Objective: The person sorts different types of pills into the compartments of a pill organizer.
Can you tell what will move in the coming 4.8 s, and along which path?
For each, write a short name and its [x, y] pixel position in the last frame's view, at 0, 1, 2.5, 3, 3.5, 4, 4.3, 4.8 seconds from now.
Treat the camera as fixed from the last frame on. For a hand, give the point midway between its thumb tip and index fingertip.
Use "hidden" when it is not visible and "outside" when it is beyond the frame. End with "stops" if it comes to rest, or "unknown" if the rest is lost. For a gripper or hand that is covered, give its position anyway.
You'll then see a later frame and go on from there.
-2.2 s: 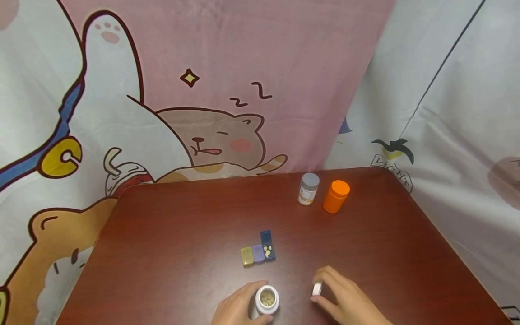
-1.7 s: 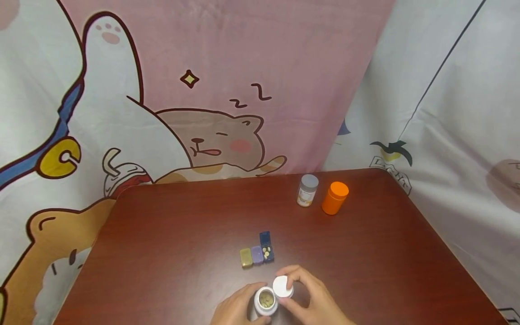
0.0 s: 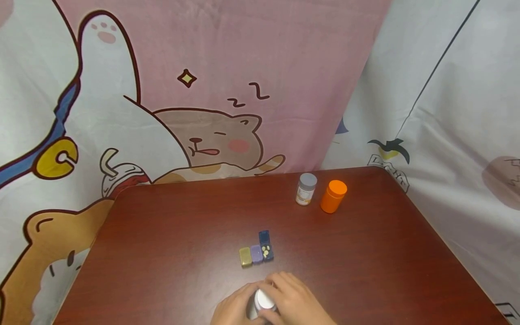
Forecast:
right hand: [255, 304] [265, 299] [262, 303] [271, 291] [263, 300] [254, 307] [253, 307] [264, 297]

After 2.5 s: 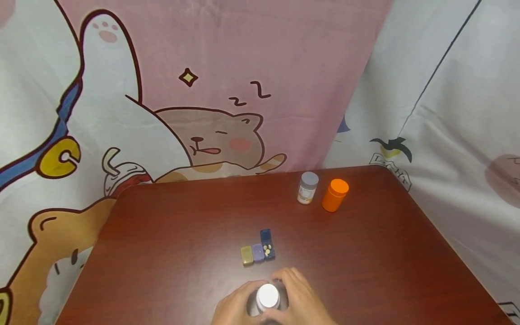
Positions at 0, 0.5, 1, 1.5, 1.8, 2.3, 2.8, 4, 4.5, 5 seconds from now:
white pill bottle with dark label: [266, 302] [266, 302] [265, 302] [265, 304] [264, 303] [265, 302] [265, 302] [266, 303] [267, 300] [298, 261]
white bottle cap: [268, 296] [267, 296] [267, 296] [267, 298] [266, 297] [268, 296] [268, 295] [268, 297] [269, 294] [301, 256]
right hand: [264, 302] [272, 290] [265, 299] [255, 306] [254, 306] [266, 296] [269, 296] [259, 303] [261, 300] [296, 260]

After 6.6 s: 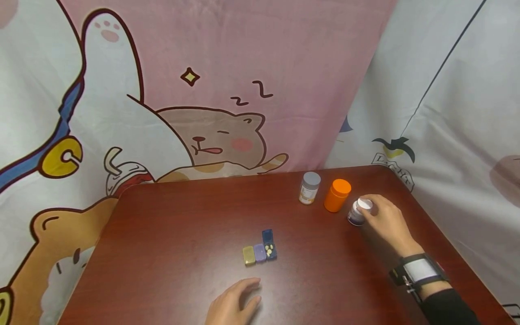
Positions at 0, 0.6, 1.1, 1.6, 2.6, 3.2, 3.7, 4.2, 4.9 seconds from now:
left hand: [259, 293] [256, 281] [247, 266] [253, 259] stops
right hand: [362, 206] [363, 207] [360, 212] [333, 223] [300, 232] [271, 234] [261, 237] [262, 241] [266, 261]

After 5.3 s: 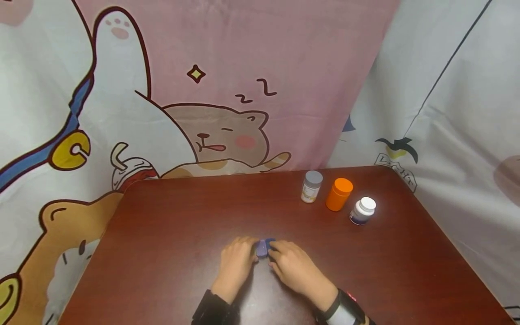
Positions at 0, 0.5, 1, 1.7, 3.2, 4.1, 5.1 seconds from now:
right hand: [268, 261] [268, 262] [271, 260] [262, 252] [264, 247] [259, 229] [310, 217]

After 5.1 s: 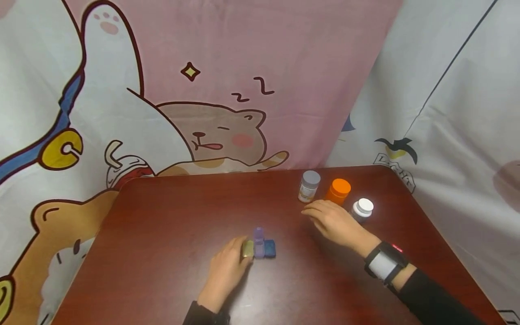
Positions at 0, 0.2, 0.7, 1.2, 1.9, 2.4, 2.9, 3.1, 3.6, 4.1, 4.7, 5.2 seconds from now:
orange pill bottle: [338, 193] [338, 193] [334, 197] [334, 197] [330, 206] [314, 245] [291, 274] [279, 285] [265, 297] stops
left hand: [248, 249] [247, 250] [236, 253] [229, 253] [240, 264] [254, 278] [266, 291] [270, 293] [272, 297] stops
right hand: [307, 219] [318, 210] [337, 189] [336, 188] [333, 200] [315, 240] [285, 275] [273, 287] [257, 300] stops

